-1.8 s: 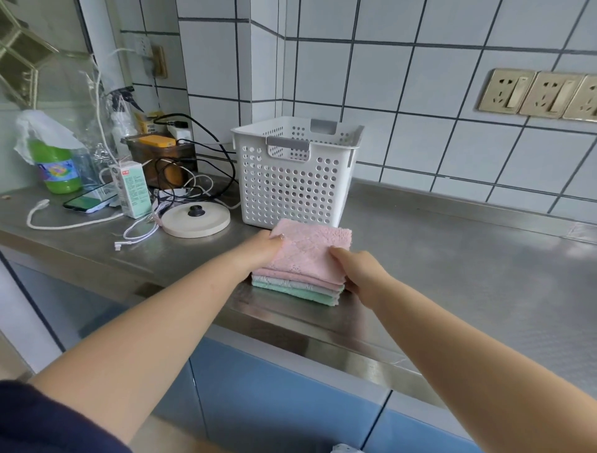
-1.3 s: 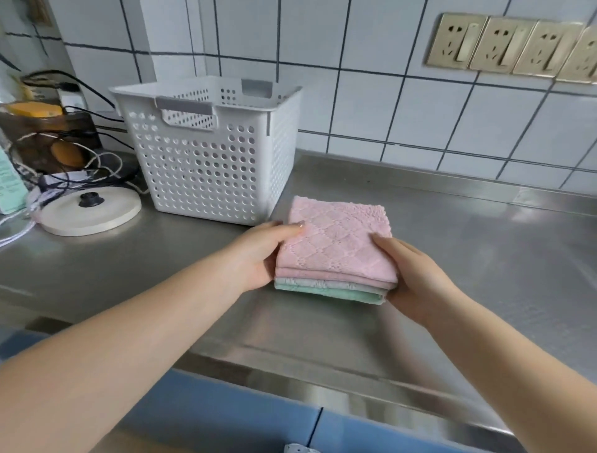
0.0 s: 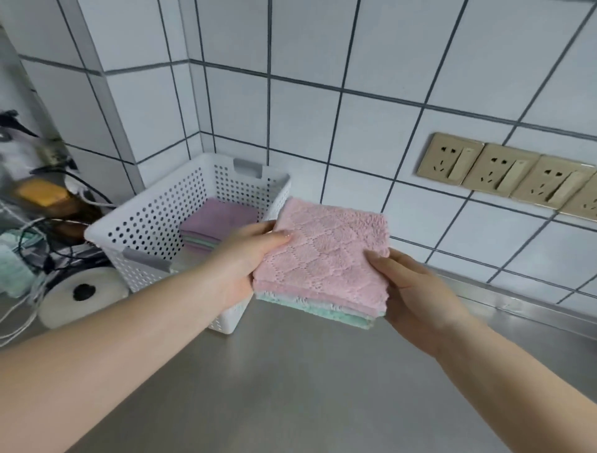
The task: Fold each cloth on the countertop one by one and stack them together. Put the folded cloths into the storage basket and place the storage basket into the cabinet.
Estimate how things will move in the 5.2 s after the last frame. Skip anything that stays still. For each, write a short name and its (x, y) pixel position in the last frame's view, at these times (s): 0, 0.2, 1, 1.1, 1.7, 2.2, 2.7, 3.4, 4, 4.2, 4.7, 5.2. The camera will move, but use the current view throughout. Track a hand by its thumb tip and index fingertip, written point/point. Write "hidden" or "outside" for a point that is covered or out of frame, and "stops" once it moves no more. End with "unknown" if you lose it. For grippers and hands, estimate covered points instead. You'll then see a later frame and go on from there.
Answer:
stack of folded cloths with pink top: (323, 260) (269, 209) (228, 200) (230, 204) (222, 200) (217, 202) (218, 202) (208, 198) (201, 204) stops
left hand: (294, 238)/(301, 230) (240, 185)/(249, 179) (206, 181)/(212, 184) (208, 183)/(208, 185) (201, 180)/(206, 178) (193, 183)/(197, 214) (204, 191)/(208, 215) (191, 180)/(200, 200) (166, 196)/(178, 188) (156, 206)/(170, 196) (36, 300)/(60, 288) unknown
right hand: (365, 255)/(352, 250) (306, 202)/(303, 198) (247, 196)/(258, 202) (247, 201)/(256, 208) (236, 200)/(244, 214) (230, 200)/(240, 212) (229, 199)/(231, 215) (234, 185)/(259, 198) (219, 207)/(227, 197) (197, 220)/(221, 202) (60, 379)/(104, 358) unknown

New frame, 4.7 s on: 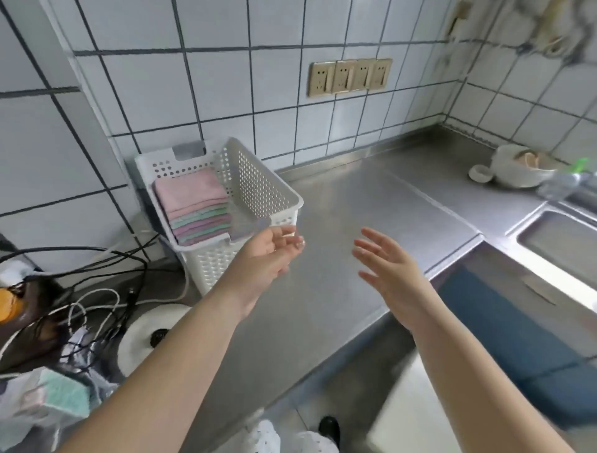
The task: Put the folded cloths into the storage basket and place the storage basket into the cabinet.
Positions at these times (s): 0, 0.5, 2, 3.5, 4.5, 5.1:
left hand: (300, 241)/(300, 229) (513, 418)/(503, 384) unknown
right hand: (354, 249)/(357, 229) outside unknown

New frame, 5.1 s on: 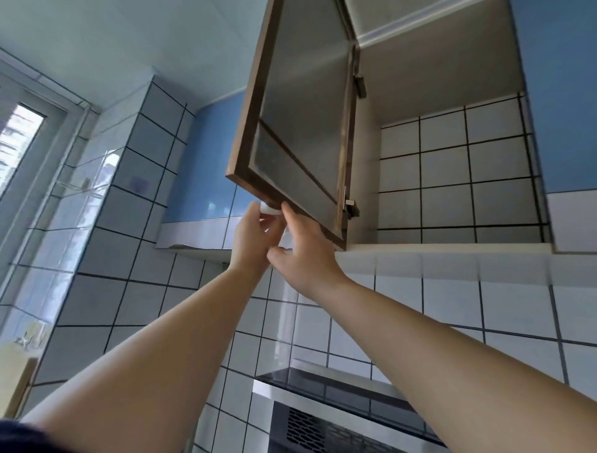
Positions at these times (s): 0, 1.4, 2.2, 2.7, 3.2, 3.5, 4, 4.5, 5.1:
blue cabinet door: (303, 112) (293, 185) stops
left hand: (288, 211)/(281, 220) (325, 423)/(287, 357) unknown
right hand: (268, 241)/(282, 198) (414, 450)/(420, 381) unknown

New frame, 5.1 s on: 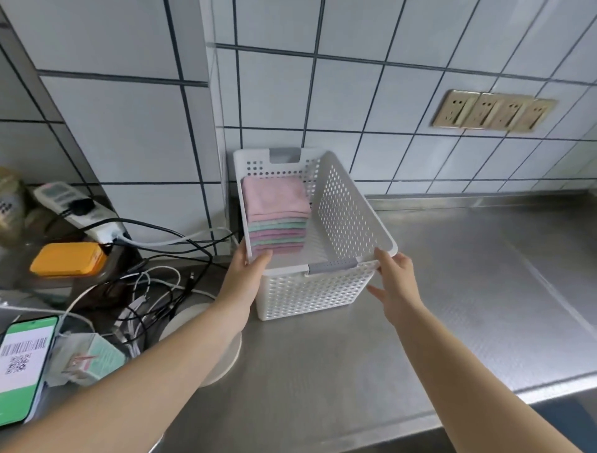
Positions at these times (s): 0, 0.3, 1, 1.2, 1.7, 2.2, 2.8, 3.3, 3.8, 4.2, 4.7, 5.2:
stack of folded cloths with pink top: (275, 201) (277, 203) (301, 253) (314, 317) hidden hidden hidden hidden hidden hidden hidden hidden
white perforated storage basket: (310, 234) (311, 237) (341, 310) (354, 396) hidden hidden hidden hidden hidden hidden hidden hidden
left hand: (272, 251)/(272, 234) (265, 266)/(272, 232) (251, 330)/(268, 291) (241, 398)/(264, 371) unknown
right hand: (374, 248)/(377, 253) (371, 252)/(372, 245) (409, 382)/(417, 353) outside unknown

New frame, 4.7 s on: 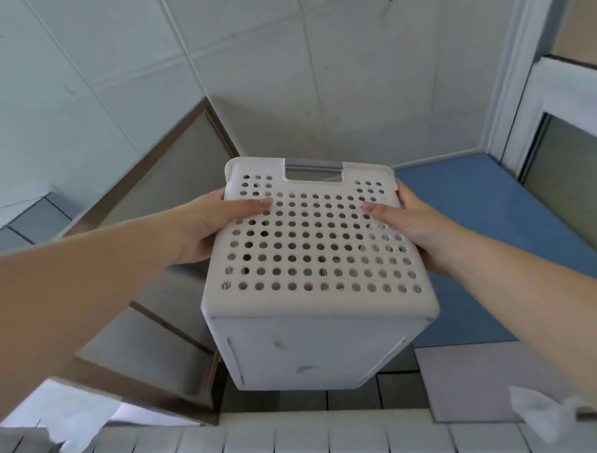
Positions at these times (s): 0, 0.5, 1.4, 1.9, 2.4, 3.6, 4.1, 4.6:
white perforated storage basket: (315, 269) (309, 318) (291, 336) (286, 350) (287, 354) (289, 353) (289, 353) hidden
blue cabinet door: (159, 276) (159, 276) (159, 276) (159, 276) (159, 276) (167, 254) (238, 244) (311, 280)
left hand: (274, 206)/(274, 203) (273, 279)/(270, 261) (300, 381)/(308, 332) (302, 387)/(303, 347) (301, 392)/(298, 356) (124, 411)/(87, 390) (228, 434)/(191, 378) outside/(338, 415)
right hand: (362, 206)/(369, 179) (342, 275)/(349, 245) (321, 293)/(335, 270) (310, 398)/(315, 354) (312, 414)/(318, 365) outside/(190, 417) outside outside/(351, 450)

